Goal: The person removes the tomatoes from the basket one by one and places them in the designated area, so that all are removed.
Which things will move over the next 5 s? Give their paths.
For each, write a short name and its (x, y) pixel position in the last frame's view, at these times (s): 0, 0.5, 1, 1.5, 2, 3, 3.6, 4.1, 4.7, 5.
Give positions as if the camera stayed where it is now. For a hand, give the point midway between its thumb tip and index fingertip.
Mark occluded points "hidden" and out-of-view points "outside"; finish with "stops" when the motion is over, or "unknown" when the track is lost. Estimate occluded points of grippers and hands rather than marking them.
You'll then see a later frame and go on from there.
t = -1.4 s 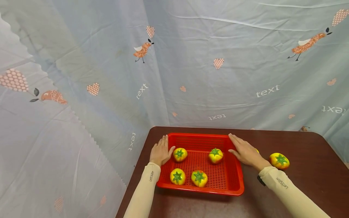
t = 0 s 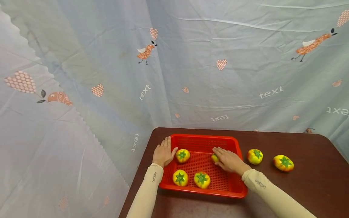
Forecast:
yellow tomato with green top: (216, 158) (218, 158) (218, 159) (218, 159) (218, 160) (216, 155) (218, 152) (219, 152) (225, 145) (229, 141)
right hand: (207, 156) (209, 156) (208, 158) (208, 159) (208, 159) (206, 153) (207, 150) (208, 150) (213, 143) (218, 140)

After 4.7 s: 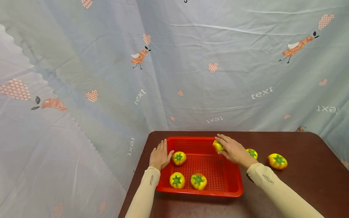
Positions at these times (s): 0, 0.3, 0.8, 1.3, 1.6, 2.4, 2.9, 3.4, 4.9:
yellow tomato with green top: (219, 145) (223, 142) (227, 140) (230, 139) (236, 138) (259, 135) (274, 140) (287, 145) (296, 163)
right hand: (208, 144) (213, 140) (217, 139) (221, 138) (226, 137) (250, 135) (263, 139) (275, 142) (284, 158)

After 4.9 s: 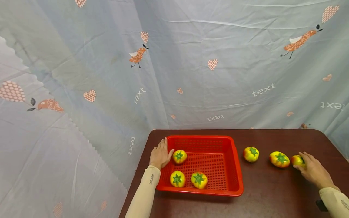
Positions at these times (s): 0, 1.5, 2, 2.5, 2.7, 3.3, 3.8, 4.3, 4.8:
right hand: (286, 156) (286, 157) (288, 156) (287, 156) (287, 155) (286, 153) (279, 148) (274, 146) (264, 144)

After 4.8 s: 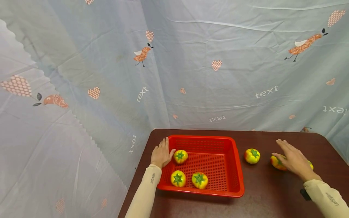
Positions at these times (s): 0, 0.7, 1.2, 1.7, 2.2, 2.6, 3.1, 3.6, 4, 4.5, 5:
right hand: (265, 146) (251, 146) (237, 147) (226, 152) (216, 162) (212, 166) (209, 179) (215, 185) (215, 186) (193, 167) (181, 176)

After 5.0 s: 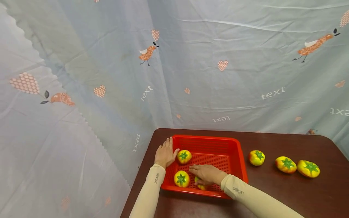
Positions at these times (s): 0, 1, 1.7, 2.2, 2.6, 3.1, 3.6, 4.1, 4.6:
yellow tomato with green top: (202, 182) (204, 181) (205, 176) (211, 163) (222, 156) (235, 151) (255, 152) (260, 162) (259, 177)
right hand: (185, 176) (191, 180) (193, 173) (199, 161) (210, 154) (223, 148) (243, 150) (246, 160) (245, 174)

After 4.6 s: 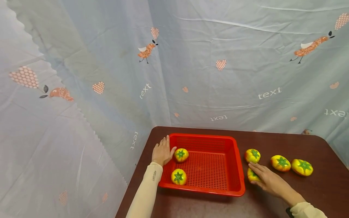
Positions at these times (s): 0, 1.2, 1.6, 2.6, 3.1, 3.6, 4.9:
right hand: (241, 172) (238, 175) (238, 176) (238, 176) (238, 173) (235, 162) (201, 149)

